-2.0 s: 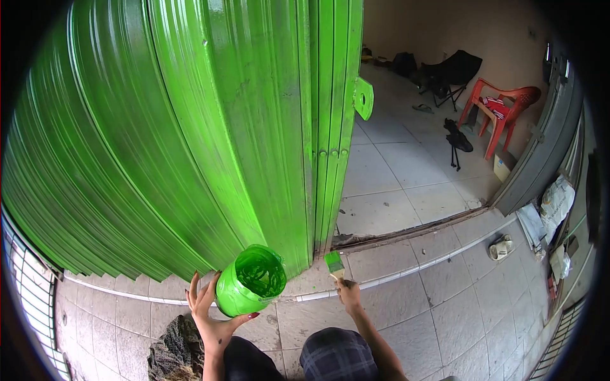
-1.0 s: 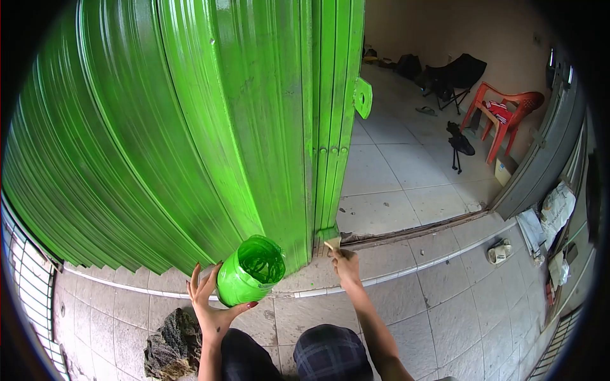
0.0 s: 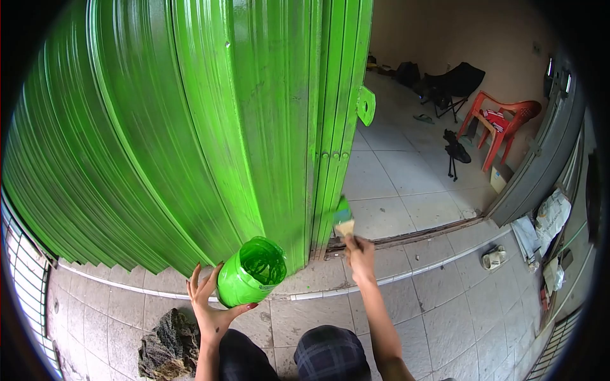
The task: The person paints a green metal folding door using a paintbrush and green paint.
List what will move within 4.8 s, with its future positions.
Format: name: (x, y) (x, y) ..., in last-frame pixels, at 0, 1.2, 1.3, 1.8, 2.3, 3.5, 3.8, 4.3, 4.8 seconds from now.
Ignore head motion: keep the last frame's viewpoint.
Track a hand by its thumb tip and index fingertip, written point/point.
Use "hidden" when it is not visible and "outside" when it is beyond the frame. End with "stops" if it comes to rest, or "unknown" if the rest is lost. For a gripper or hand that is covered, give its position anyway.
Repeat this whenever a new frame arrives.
green plastic paint container: (252, 272) (252, 277) (251, 277) (251, 275) (251, 274) (253, 260) (260, 258) (261, 261) (263, 280)
wooden-handled paintbrush: (345, 226) (332, 262) (328, 258) (340, 219) (333, 249) (352, 289) (353, 298) (325, 287) (307, 287)
left hand: (255, 303)/(221, 267) (254, 310)/(219, 272) (254, 310)/(220, 272) (253, 308)/(219, 271) (254, 306)/(220, 269) (238, 270)/(200, 245) (236, 252)/(193, 241) (242, 256)/(199, 239) (260, 301)/(233, 269)
right hand: (346, 234)/(341, 239) (333, 271)/(328, 280) (331, 265)/(326, 275) (344, 232)/(336, 246) (334, 254)/(330, 267) (401, 289)/(391, 275) (403, 294)/(389, 282) (377, 286)/(366, 270) (326, 288)/(326, 295)

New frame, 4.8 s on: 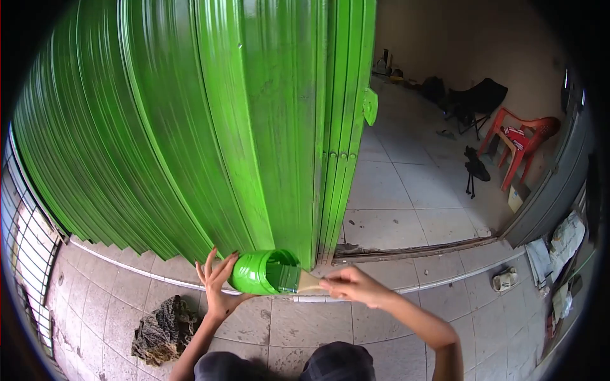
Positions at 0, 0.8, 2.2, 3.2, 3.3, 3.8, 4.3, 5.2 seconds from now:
green plastic paint container: (263, 271) (289, 286) (275, 314) stops
wooden-handled paintbrush: (303, 282) (326, 281) (324, 281) (328, 251) (330, 244) (331, 279) (334, 268) (340, 276)
left hand: (257, 292)/(235, 257) (285, 306)/(271, 280) (276, 336)/(260, 307) (277, 337)/(262, 308) unknown
right hand: (321, 285)/(321, 293) (329, 301)/(324, 302) (324, 286)/(324, 291) (326, 261)/(327, 266) (329, 257)/(329, 262) (331, 285)/(331, 290) (333, 279)/(334, 284) (340, 281)/(341, 286)

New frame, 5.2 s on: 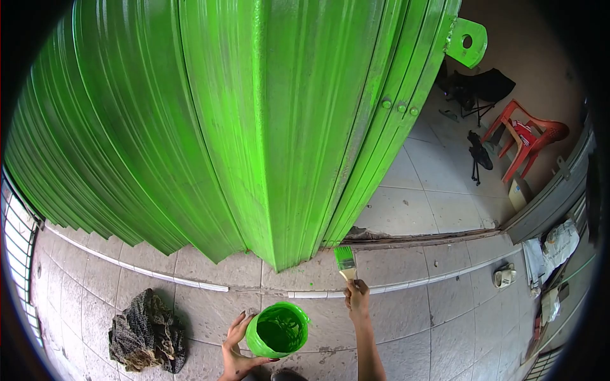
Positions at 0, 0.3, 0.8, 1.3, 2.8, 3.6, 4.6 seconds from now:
wooden-handled paintbrush: (348, 270) (362, 255) (346, 261) (334, 268) (331, 269) (327, 269) (332, 263)
right hand: (349, 277)/(349, 283) (359, 269)/(359, 276) (346, 272)/(347, 280) (333, 278)/(333, 283) (328, 282)/(328, 289) (327, 277)/(326, 284) (336, 279)/(341, 275)

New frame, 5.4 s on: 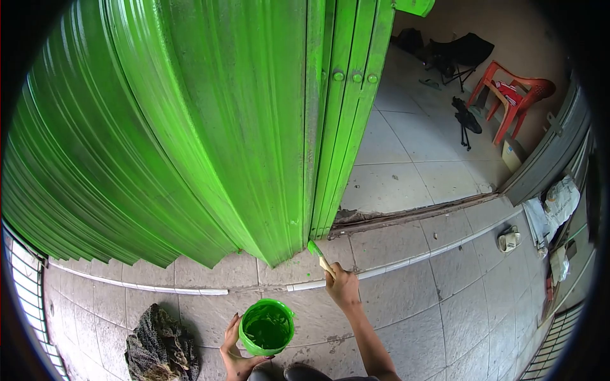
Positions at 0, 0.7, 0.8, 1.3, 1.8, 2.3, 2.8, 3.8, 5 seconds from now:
wooden-handled paintbrush: (322, 260) (323, 265) (323, 266) (322, 260) (320, 254) (325, 259) (326, 257) (337, 249) (332, 256)
right hand: (328, 271)/(331, 269) (327, 277)/(332, 277) (325, 276)/(328, 279) (325, 271)/(329, 274) (324, 268)/(328, 268) (327, 271)/(331, 269) (329, 269)/(334, 266) (339, 264)/(345, 266) (336, 266)/(341, 267)

